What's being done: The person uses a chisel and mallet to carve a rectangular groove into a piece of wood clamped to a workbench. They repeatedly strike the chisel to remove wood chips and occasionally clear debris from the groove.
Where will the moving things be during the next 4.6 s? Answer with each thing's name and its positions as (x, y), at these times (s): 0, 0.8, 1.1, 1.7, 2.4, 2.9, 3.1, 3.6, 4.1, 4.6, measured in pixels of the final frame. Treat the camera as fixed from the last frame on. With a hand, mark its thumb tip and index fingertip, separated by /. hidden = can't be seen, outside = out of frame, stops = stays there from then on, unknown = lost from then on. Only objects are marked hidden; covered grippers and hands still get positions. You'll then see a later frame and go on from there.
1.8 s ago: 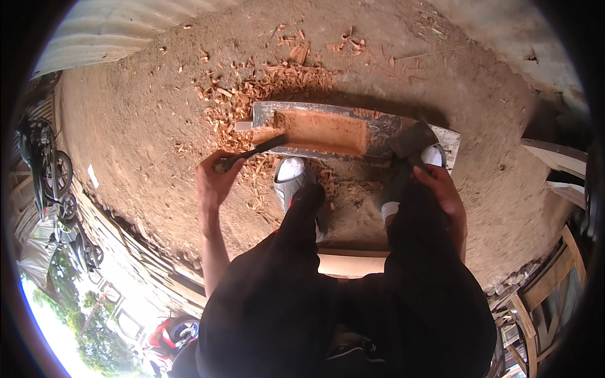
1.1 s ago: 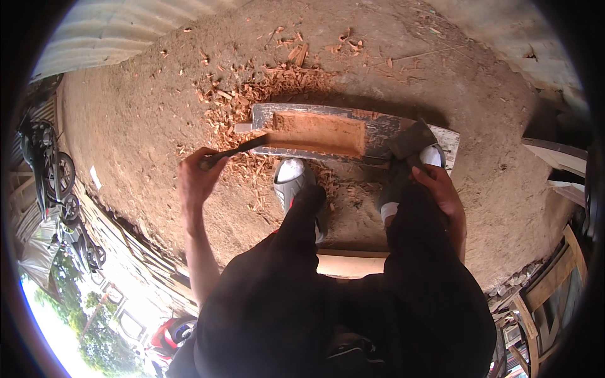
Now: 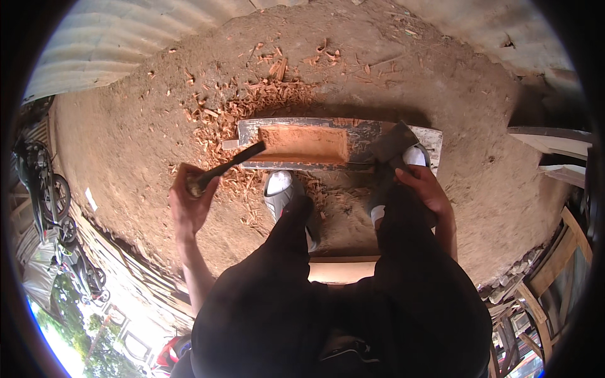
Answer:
chisel with frayed wooden handle: (224, 168) (254, 167) (279, 152) (296, 151) (299, 151) (243, 162) (301, 154) (200, 176) (261, 166) (267, 164)
left hand: (219, 177)/(206, 170) (249, 171)/(235, 170) (271, 158)/(259, 156) (280, 156)/(266, 154) (290, 156)/(276, 152) (237, 168)/(224, 169) (289, 159)/(274, 154) (200, 183)/(186, 184) (264, 181)/(243, 156) (280, 192)/(270, 163)

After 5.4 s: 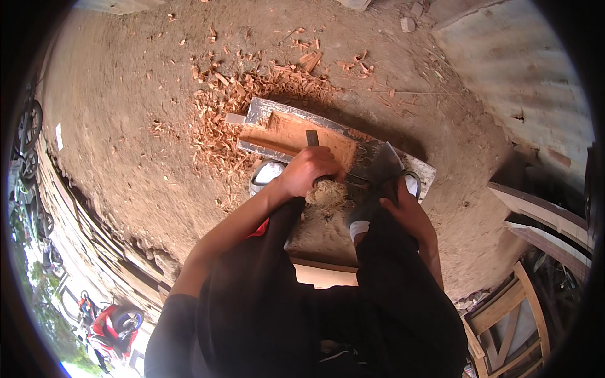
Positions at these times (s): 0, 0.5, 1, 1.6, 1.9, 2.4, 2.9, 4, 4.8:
chisel with frayed wooden handle: (319, 163) (323, 154) (325, 154) (325, 155) (321, 155) (326, 159) (330, 157) (329, 153) (334, 155)
steel hatchet used as a mallet: (386, 170) (391, 171) (394, 171) (396, 172) (423, 149) (388, 186) (406, 184) (403, 197) (395, 199)
left hand: (334, 188)/(335, 177) (335, 182)/(336, 165) (338, 182)/(336, 166) (327, 176)/(332, 165) (325, 179)/(326, 164) (336, 178)/(333, 166) (348, 177)/(344, 163) (350, 174)/(352, 154) (355, 173)/(355, 156)
right hand: (383, 200)/(395, 178) (382, 189)/(386, 182) (387, 187)/(390, 184) (387, 192)/(391, 183) (409, 178)/(414, 166) (382, 212)/(390, 195) (406, 207)/(406, 198) (394, 225)/(392, 213) (377, 219)/(383, 199)

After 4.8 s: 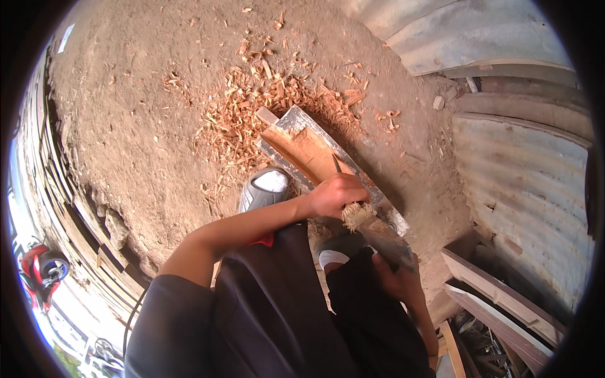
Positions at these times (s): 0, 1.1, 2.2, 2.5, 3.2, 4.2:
steel hatchet used as a mallet: (389, 246) (370, 245) (377, 274) (360, 258) (383, 258) (386, 241)
left hand: (359, 213)/(364, 199) (358, 211)/(360, 198) (351, 208)/(355, 197) (348, 210)/(350, 200) (362, 203)/(362, 195) (354, 201)/(359, 194)
right hand: (371, 258)/(379, 242) (369, 263)/(378, 243) (368, 271)/(377, 251) (363, 273)/(370, 249) (371, 253)/(376, 248) (374, 253)/(380, 248)

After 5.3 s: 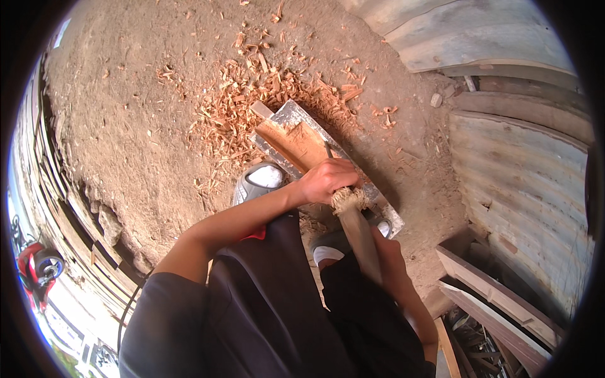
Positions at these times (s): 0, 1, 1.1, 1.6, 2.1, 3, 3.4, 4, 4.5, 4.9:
chisel with frayed wooden handle: (339, 177) (337, 176) (337, 178) (334, 179) (335, 177) (343, 168) (345, 169) (341, 140) (338, 176) (333, 173)
steel hatchet used as a mallet: (362, 244) (373, 272) (366, 263) (356, 255) (367, 229) (379, 238) (394, 231) (391, 214) (413, 223) (418, 262)
left hand: (353, 196)/(357, 183) (351, 197)/(356, 184) (352, 196)/(356, 183) (347, 197)/(349, 188) (347, 193)/(350, 186) (351, 183)/(360, 167) (356, 184)/(363, 166) (356, 138)/(352, 137) (349, 192)/(355, 181) (344, 189)/(342, 177)
right hand: (360, 256)/(367, 238) (361, 266)/(370, 250) (358, 268)/(367, 251) (354, 269)/(364, 246) (359, 244)/(368, 237) (363, 251)/(373, 243) (373, 233)/(377, 224) (373, 236)/(377, 240) (391, 243)/(393, 241) (383, 255)/(387, 256)

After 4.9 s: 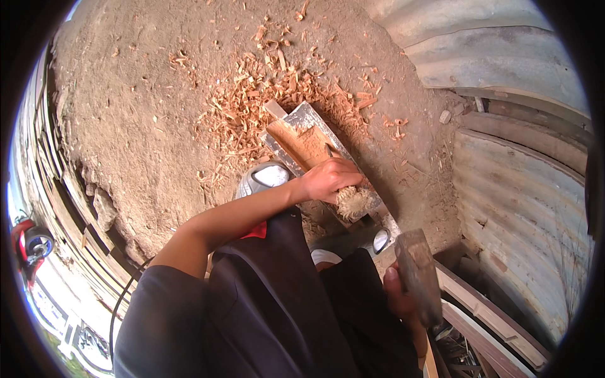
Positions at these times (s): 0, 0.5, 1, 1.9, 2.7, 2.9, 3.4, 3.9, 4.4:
chisel with frayed wooden handle: (342, 180) (357, 181) (350, 183) (315, 185) (315, 186) (322, 185) (321, 183) (318, 167) (314, 157)
steel hatchet used as a mallet: (418, 275) (382, 245) (393, 244) (360, 255) (303, 262) (303, 283) (292, 257) (291, 237) (303, 259)
left hand: (351, 197)/(352, 185) (367, 194)/(366, 182) (364, 201)/(368, 188) (326, 192)/(317, 195) (328, 186)/(318, 192) (336, 180)/(326, 186) (338, 173)/(326, 179) (338, 157)/(322, 162) (326, 149)/(314, 157)
right hand: (385, 265)/(388, 266) (369, 264)/(373, 255) (377, 259)/(378, 263) (355, 276)/(366, 261) (319, 276)/(330, 257) (319, 289)/(329, 268) (310, 263)/(326, 249) (314, 265)/(327, 247) (320, 258)/(329, 249)

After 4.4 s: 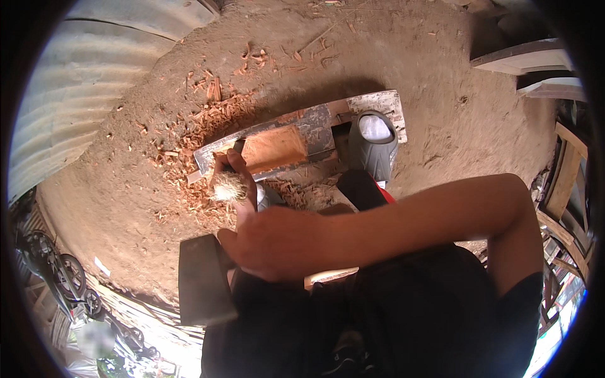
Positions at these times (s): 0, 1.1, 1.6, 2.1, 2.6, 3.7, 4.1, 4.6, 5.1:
chisel with frayed wooden handle: (233, 170) hidden (267, 153) (275, 150) (266, 133) (259, 150) (259, 156) (273, 159) (257, 156)
steel hatchet used as a mallet: (207, 279) (171, 160) (318, 130) (351, 158) (351, 156) (339, 176) (342, 161) (317, 175) (310, 179)
left hand: (227, 158)/(236, 168) (216, 153)/(219, 163) (272, 147)/(271, 139) (286, 144)/(279, 141) (277, 139)/(266, 123) (281, 159)/(271, 133) (279, 156)/(269, 141) (297, 170)/(283, 154) (277, 157)/(266, 149)
right hand: (248, 254)/(251, 239) (223, 188)/(257, 192) (306, 170)/(302, 151) (343, 170)/(342, 158) (342, 175)/(342, 162) (336, 193)/(332, 176) (335, 184)/(333, 166) (316, 197)/(316, 178) (312, 200)/(309, 184)

